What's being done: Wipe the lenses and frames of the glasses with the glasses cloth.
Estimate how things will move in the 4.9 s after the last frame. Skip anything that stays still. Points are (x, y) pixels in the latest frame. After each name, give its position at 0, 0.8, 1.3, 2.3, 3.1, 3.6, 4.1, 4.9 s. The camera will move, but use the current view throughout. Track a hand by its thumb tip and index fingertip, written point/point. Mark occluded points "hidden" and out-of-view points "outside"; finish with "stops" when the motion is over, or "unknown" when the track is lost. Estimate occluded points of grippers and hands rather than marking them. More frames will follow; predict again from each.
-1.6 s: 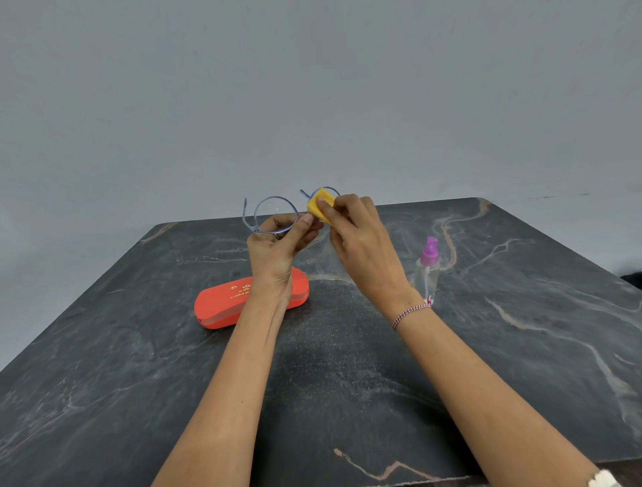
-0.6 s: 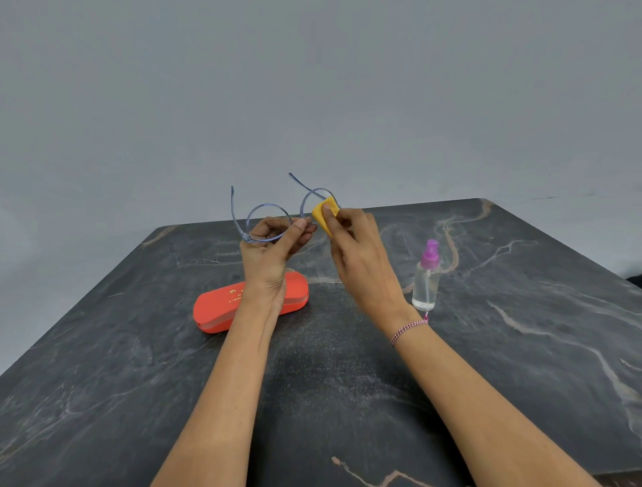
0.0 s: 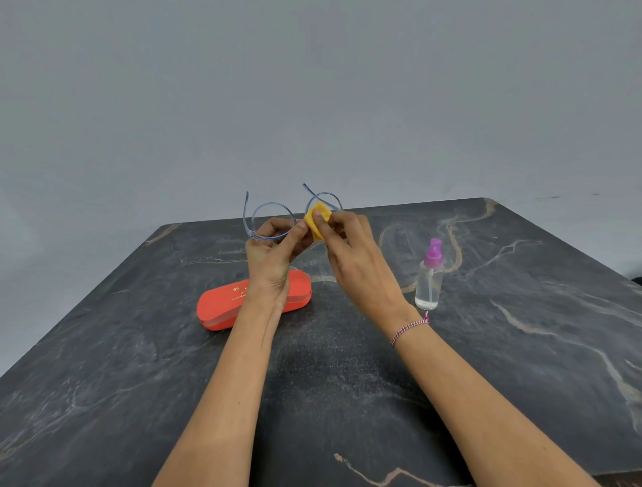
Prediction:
blue-framed eyeglasses: (300, 216) (299, 214) (286, 213) (301, 232) (293, 226) (286, 228) (268, 228) (288, 226)
yellow cleaning cloth: (318, 220) (334, 214) (321, 222) (346, 233) (338, 241) (347, 237) (366, 211) (344, 236)
left hand: (308, 226)/(306, 228) (306, 224)/(306, 225) (291, 219)/(291, 219) (297, 232)/(302, 225) (295, 220)/(298, 221) (290, 225)/(291, 222) (271, 227)/(276, 222) (293, 225)/(294, 222)
right hand: (334, 243)/(317, 207) (350, 237)/(341, 198) (341, 245)/(325, 207) (346, 226)/(340, 227) (328, 238)/(328, 237) (337, 235)/(339, 232) (359, 206)/(361, 203) (335, 231)/(338, 228)

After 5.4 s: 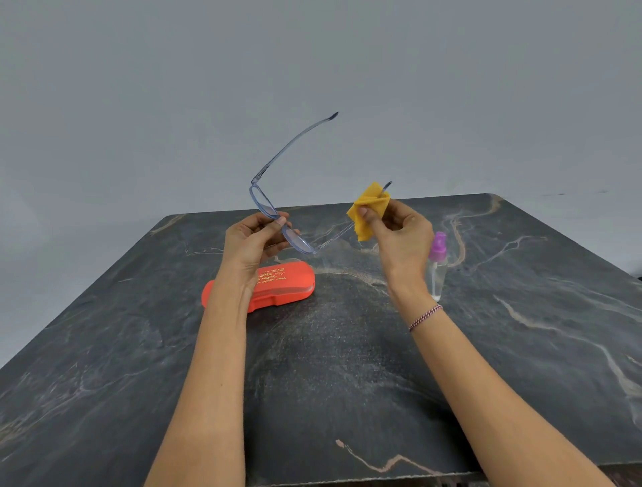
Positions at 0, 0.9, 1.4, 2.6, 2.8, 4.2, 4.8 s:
blue-framed eyeglasses: (280, 222) (292, 224) (305, 226) (300, 221) (301, 220) (298, 225) (285, 220)
yellow cleaning cloth: (368, 210) (321, 198) (304, 190) (288, 177) (288, 178) (369, 136) (276, 181)
left hand: (285, 220)/(287, 216) (296, 223)/(297, 218) (313, 227)/(311, 222) (305, 223)/(305, 220) (304, 223)/(306, 220) (303, 223)/(302, 218) (289, 222)/(293, 220)
right hand: (361, 206)/(364, 202) (313, 187)/(321, 185) (298, 184)/(302, 176) (291, 189)/(285, 178) (283, 189)/(284, 180) (358, 149)/(369, 135) (269, 195)/(274, 182)

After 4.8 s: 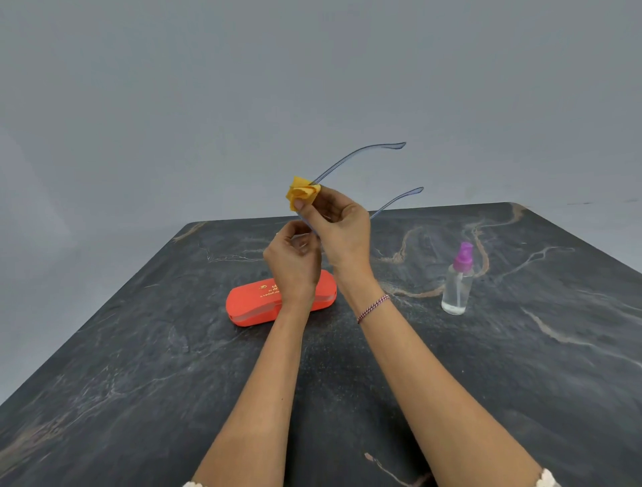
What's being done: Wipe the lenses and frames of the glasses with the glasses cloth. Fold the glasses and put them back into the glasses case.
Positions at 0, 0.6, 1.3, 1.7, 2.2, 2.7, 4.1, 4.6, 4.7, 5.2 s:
blue-framed eyeglasses: (309, 229) (309, 231) (313, 229) (306, 229) (294, 232) (285, 265) (340, 293) (345, 305) (345, 309) (355, 314)
yellow cleaning cloth: (303, 192) (302, 191) (397, 147) (415, 175) (324, 324) (314, 353) stops
left hand: (313, 231)/(317, 230) (299, 229)/(302, 225) (310, 228)/(312, 225) (309, 225)/(309, 226) (300, 227)/(297, 229) (288, 257)/(283, 262) (314, 289)/(314, 272) (291, 281)/(289, 267) (292, 282)/(292, 269) (301, 290)/(297, 280)
right hand: (295, 205)/(301, 193) (294, 202)/(299, 192) (387, 158)/(393, 149) (407, 184)/(410, 177) (325, 334)/(331, 311) (318, 352)/(319, 340) (383, 281)/(389, 268) (392, 285)/(393, 273) (393, 285)/(395, 274) (401, 290)/(400, 272)

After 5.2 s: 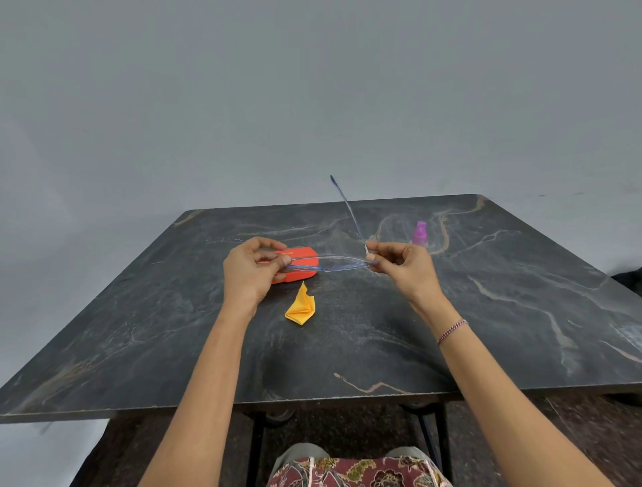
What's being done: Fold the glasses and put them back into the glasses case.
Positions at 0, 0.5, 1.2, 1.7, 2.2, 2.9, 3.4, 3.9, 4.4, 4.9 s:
blue-framed eyeglasses: (326, 266) (357, 280) (385, 297) (385, 292) stops
yellow cleaning cloth: (300, 306) (300, 306) (300, 306) (300, 306) (300, 306) (300, 306) (300, 306) (300, 306) (301, 311) (281, 281)
orange-red glasses case: (282, 268) (282, 268) (282, 268) (282, 268) (272, 267) (262, 277) (267, 274) (264, 273) (265, 263) (263, 260)
left hand: (288, 257)/(284, 248) (313, 276)/(310, 271) (341, 300)/(343, 292) (317, 280)/(326, 270) (268, 267)/(255, 240) (251, 288)/(223, 260) (258, 292)/(212, 245) (257, 290)/(213, 245) (254, 291)/(225, 255) (242, 263)/(224, 246)
right hand: (367, 257)/(366, 244) (403, 278)/(398, 271) (420, 295)/(424, 289) (440, 264)/(433, 260) (288, 264)/(286, 241) (264, 264)/(272, 252) (262, 232)/(274, 239) (299, 269)/(285, 269) (298, 303)/(294, 293) (289, 267)/(292, 270)

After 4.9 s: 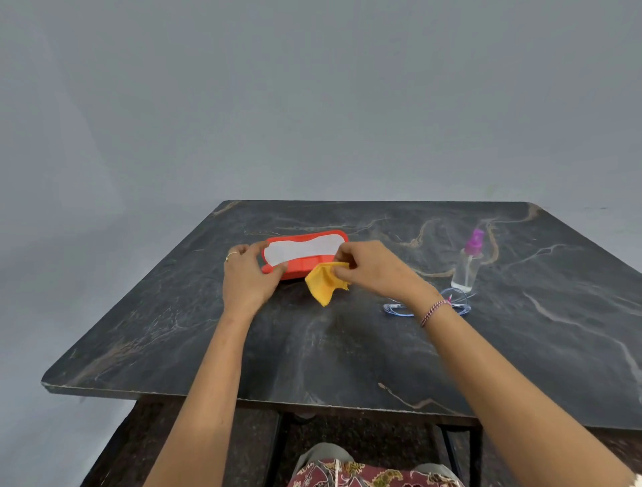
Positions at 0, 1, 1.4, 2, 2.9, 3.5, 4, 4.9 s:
yellow cleaning cloth: (325, 281) (313, 234) (310, 228) (316, 268) (315, 273) (332, 278) (357, 292) (357, 292)
orange-red glasses case: (306, 257) (314, 261) (314, 261) (312, 269) (315, 272) (328, 276) (350, 279) (355, 280)
left hand: (285, 259)/(268, 240) (308, 223)/(316, 232) (280, 224)/(285, 229) (281, 266)/(275, 264) (280, 276)/(280, 268) (285, 261)/(283, 253) (306, 259)/(305, 254) (339, 283)/(324, 239)
right hand: (335, 267)/(337, 270) (313, 213)/(310, 225) (336, 220)/(338, 219) (342, 263)/(344, 250) (364, 264)/(349, 260) (373, 273)/(358, 274) (419, 274)/(412, 272) (430, 283)/(426, 281)

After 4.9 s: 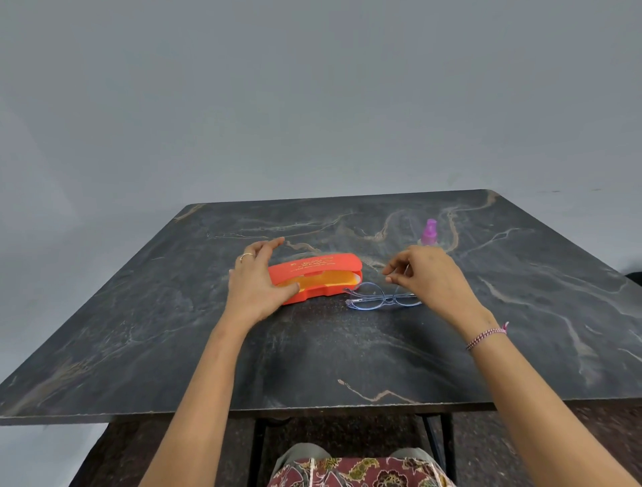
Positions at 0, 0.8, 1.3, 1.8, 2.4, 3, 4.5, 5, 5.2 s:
blue-framed eyeglasses: (385, 297) (392, 296) (382, 283) (348, 282) (318, 271) (311, 282) hidden hidden hidden
left hand: (299, 282)/(282, 238) (360, 280)/(360, 271) (346, 274)/(349, 269) (297, 291)/(286, 249) (282, 264)/(286, 257) (277, 253)/(282, 251) (291, 301)/(295, 269) (300, 299)/(300, 258) (298, 293)/(300, 257)
right hand: (388, 276)/(384, 274) (412, 279)/(409, 274) (387, 276)/(386, 271) (358, 273)/(358, 267) (336, 267)/(335, 262) (323, 267)/(318, 262) (340, 294)/(337, 265) (336, 298)/(331, 256) (336, 293)/(330, 254)

